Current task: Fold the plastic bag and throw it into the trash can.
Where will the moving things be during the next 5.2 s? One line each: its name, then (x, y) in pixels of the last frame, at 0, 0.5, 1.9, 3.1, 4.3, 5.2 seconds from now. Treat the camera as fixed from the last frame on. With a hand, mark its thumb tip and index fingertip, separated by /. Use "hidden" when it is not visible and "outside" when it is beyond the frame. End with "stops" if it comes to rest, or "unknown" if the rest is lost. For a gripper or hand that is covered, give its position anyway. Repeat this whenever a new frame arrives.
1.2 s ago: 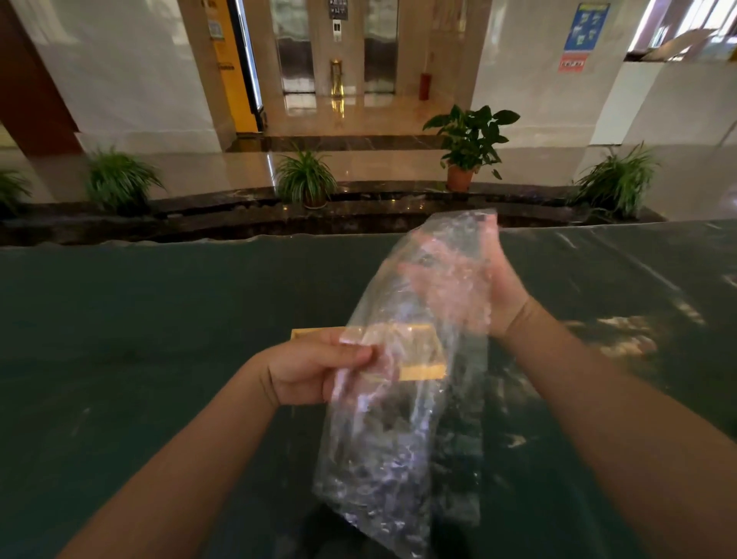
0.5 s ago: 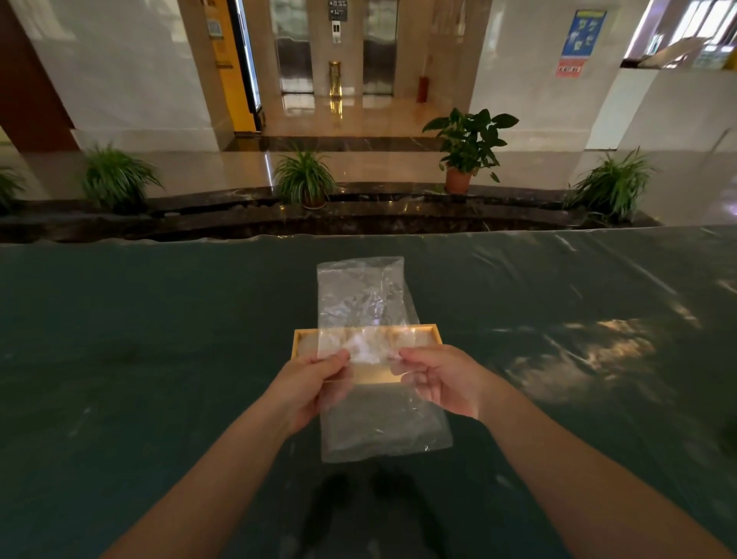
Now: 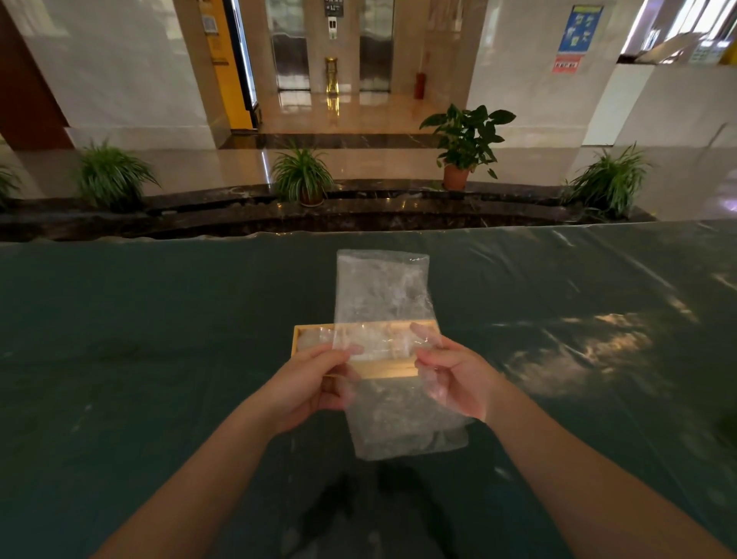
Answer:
clear plastic bag: (394, 355) (417, 389) (396, 347) (405, 367) (420, 373) (485, 398)
left hand: (351, 354)/(364, 354) (359, 362)/(366, 361) (375, 378)/(333, 335) (370, 369)/(384, 355) (403, 369)/(398, 349) (469, 394)/(470, 384)
right hand: (414, 360)/(404, 333) (432, 363)/(425, 349) (415, 361)/(401, 339) (422, 372)/(409, 354) (472, 340)/(437, 328) (510, 401)/(499, 391)

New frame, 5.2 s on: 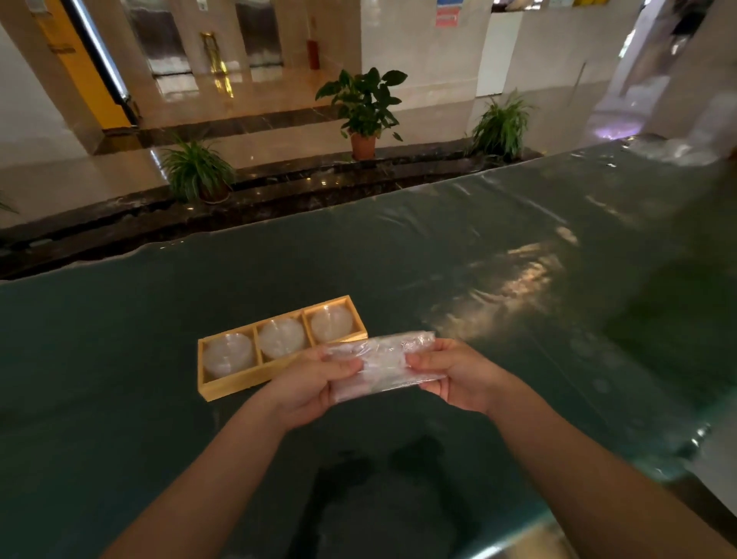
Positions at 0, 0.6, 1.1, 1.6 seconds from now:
clear plastic bag: (383, 365) (586, 462) outside outside
left hand: (364, 367)/(370, 355) (560, 450)/(574, 436) outside (535, 525)/(549, 470)
right hand: (405, 362)/(397, 354) (619, 484)/(618, 473) outside outside

